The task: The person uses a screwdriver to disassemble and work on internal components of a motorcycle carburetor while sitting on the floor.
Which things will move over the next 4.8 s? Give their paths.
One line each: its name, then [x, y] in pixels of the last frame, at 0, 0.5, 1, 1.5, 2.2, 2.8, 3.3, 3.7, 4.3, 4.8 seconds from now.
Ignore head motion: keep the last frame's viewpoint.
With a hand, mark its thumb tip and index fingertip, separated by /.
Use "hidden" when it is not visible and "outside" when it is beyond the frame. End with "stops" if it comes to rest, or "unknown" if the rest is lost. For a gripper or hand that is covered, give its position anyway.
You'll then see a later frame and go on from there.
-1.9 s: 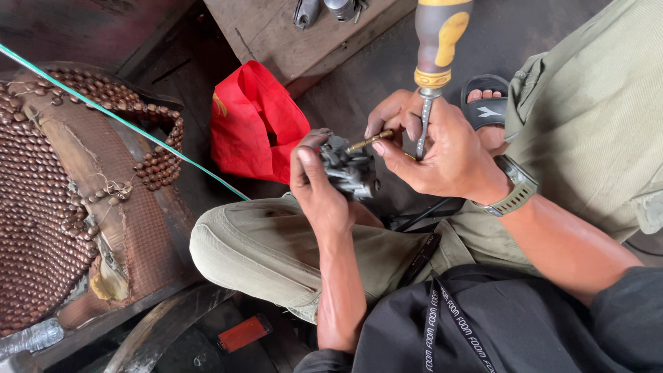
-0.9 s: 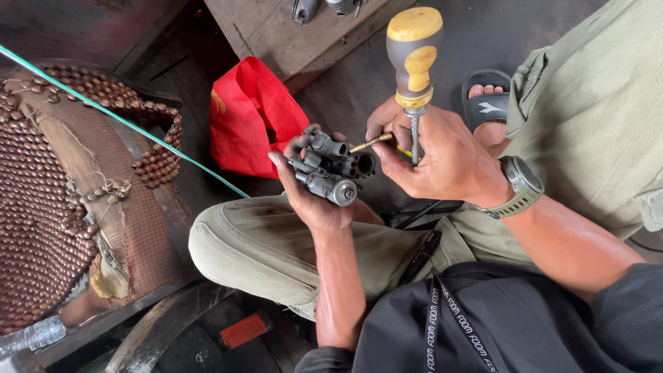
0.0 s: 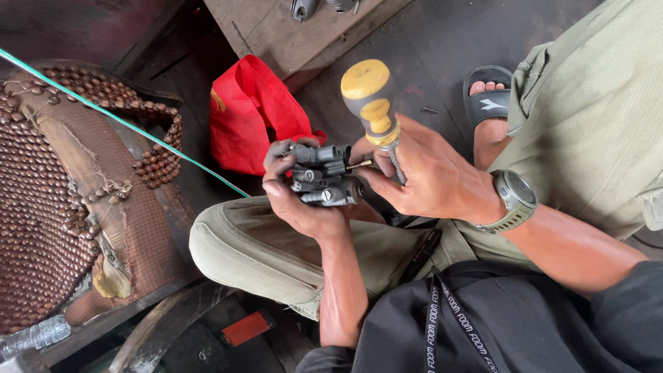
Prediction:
gray metal carburetor: [322, 175] [322, 180] [325, 182] [325, 183] [347, 161] [353, 159] [359, 158] [355, 161] [349, 161] [349, 160]
yellow and gray screwdriver: [380, 126] [382, 117] [389, 120] [390, 102] [433, 99] [401, 125] [368, 110] [342, 116] [378, 122] [381, 123]
left hand: [268, 186]/[296, 162] [271, 199]/[295, 172] [272, 202]/[297, 174] [270, 197]/[295, 174] [299, 150]/[331, 134] [313, 140]/[345, 132] [320, 131]/[360, 114] [310, 135]/[341, 130] [299, 140]/[332, 133] [301, 138]/[332, 131]
right hand: [360, 164]/[375, 169] [368, 171]/[396, 173] [363, 172]/[393, 175] [363, 168]/[395, 159] [394, 139]/[375, 143] [369, 151]/[367, 149] [358, 143]/[343, 136] [348, 150]/[338, 144] [351, 152]/[354, 146] [357, 149]/[365, 146]

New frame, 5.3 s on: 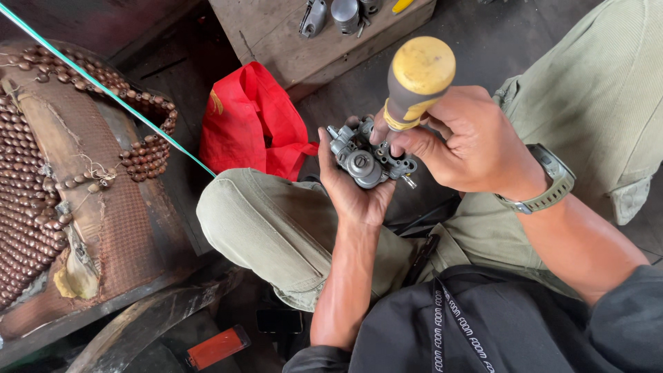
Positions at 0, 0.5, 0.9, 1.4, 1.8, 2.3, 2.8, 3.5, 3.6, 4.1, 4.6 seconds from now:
gray metal carburetor: [366, 154] [366, 154] [366, 154] [365, 154] [364, 153] [366, 154] [366, 155] [365, 153] [361, 154] [345, 160] [345, 164]
yellow and gray screwdriver: [404, 110] [413, 112] [401, 122] [412, 113] [417, 114] [408, 110] [401, 114] [422, 125] [431, 136] [475, 160] [475, 172]
left hand: [324, 129]/[356, 125] [322, 129]/[355, 126] [324, 128]/[355, 124] [323, 128]/[357, 125] [324, 129]/[359, 125] [323, 129]/[356, 124] [325, 128]/[356, 124] [314, 134]/[349, 125] [311, 141]/[345, 125] [304, 161]/[317, 134] [314, 168]/[319, 142]
right hand: [389, 136]/[392, 131] [378, 144]/[390, 136] [374, 153]/[394, 130] [382, 144]/[381, 128] [379, 153]/[387, 133] [392, 134]/[386, 136] [382, 140]/[393, 128] [419, 149]/[409, 126] [418, 154]/[421, 116] [464, 175]/[472, 144] [463, 184]/[473, 154]

